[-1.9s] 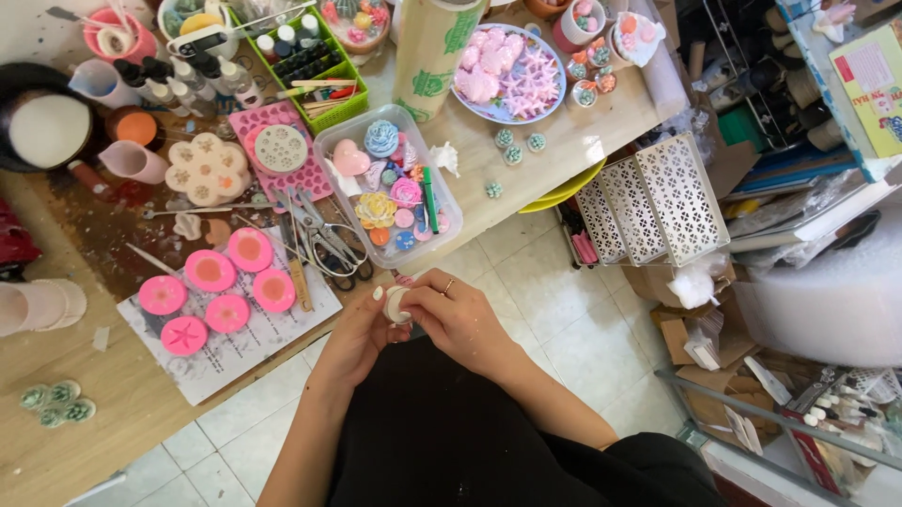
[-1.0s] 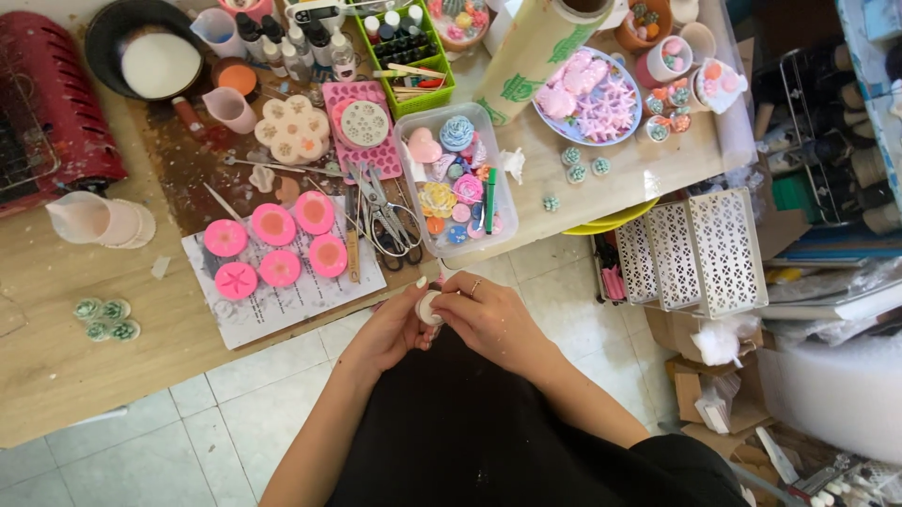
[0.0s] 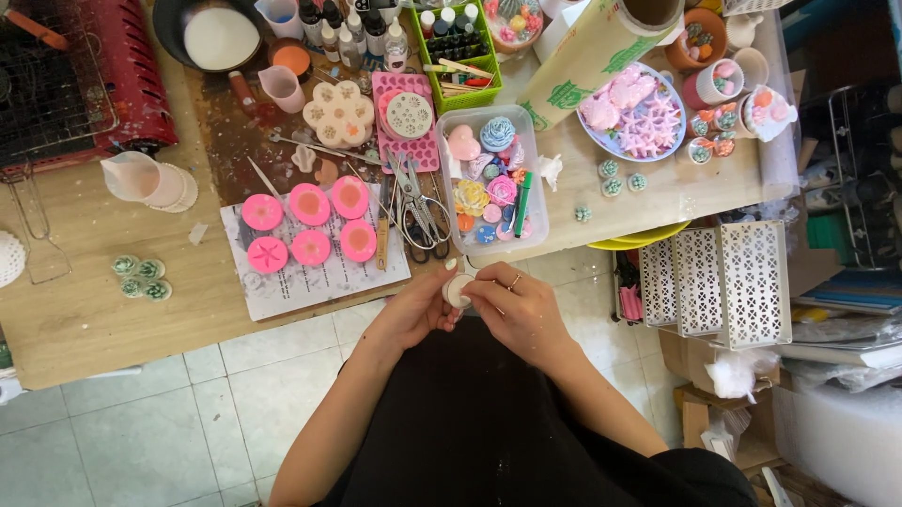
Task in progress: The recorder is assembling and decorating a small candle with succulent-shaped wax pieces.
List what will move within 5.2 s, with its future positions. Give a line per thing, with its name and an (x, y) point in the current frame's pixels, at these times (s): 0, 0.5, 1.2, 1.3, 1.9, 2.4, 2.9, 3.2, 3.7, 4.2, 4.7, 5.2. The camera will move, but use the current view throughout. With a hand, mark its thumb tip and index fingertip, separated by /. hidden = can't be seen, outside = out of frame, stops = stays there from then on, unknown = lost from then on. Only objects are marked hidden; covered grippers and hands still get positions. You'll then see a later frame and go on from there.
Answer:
white tealight candle in a clear cup: (459, 290) (454, 260) (209, 231) (138, 272) (53, 465) (52, 442) (297, 209) (377, 200) (237, 248) (205, 386) (229, 400) (265, 348)
left hand: (449, 262)/(463, 286) (433, 241)/(476, 257) (187, 261)/(209, 217) (115, 300)/(140, 252) (27, 505)/(54, 438) (30, 474)/(54, 420) (263, 220)/(300, 201) (348, 199)/(380, 192) (206, 260)/(245, 233) (179, 403)/(211, 364) (206, 416)/(234, 380) (237, 366)/(267, 333)
right hand: (471, 296)/(468, 287) (516, 272)/(519, 271) (517, 332)/(505, 342) (514, 319)/(506, 328) (441, 280)/(432, 274) (428, 268)/(431, 269) (498, 256)/(504, 260) (568, 231)/(578, 223) (454, 191)/(454, 175) (367, 166)/(366, 149) (362, 177)/(372, 157) (387, 172)/(390, 158)

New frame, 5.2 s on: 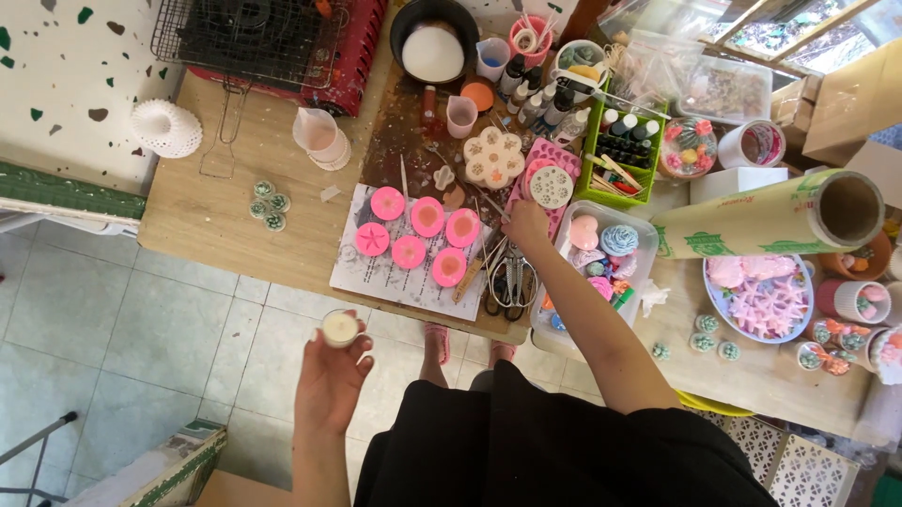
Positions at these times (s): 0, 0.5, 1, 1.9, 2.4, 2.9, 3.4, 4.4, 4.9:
white tealight candle in a clear cup: (340, 328) (410, 315) (581, 378) (726, 491) (739, 494) (744, 492) (739, 474) (723, 413) (707, 364)
pale green wax succulent: hidden (543, 219) outside outside outside outside outside (852, 476) (814, 399)
left hand: (313, 332)/(348, 316) (387, 318)/(414, 296) (554, 389)/(589, 339) outside/(740, 439) outside/(753, 447) outside/(757, 448) outside/(756, 433) (716, 398)/(740, 373) (720, 356)/(723, 350)
right hand: (504, 224)/(514, 214) (547, 220)/(535, 209) (712, 501)/(654, 411) outside/(800, 492) outside/(801, 487) outside/(804, 488) outside/(803, 482) (729, 446)/(775, 416) (735, 377)/(764, 356)

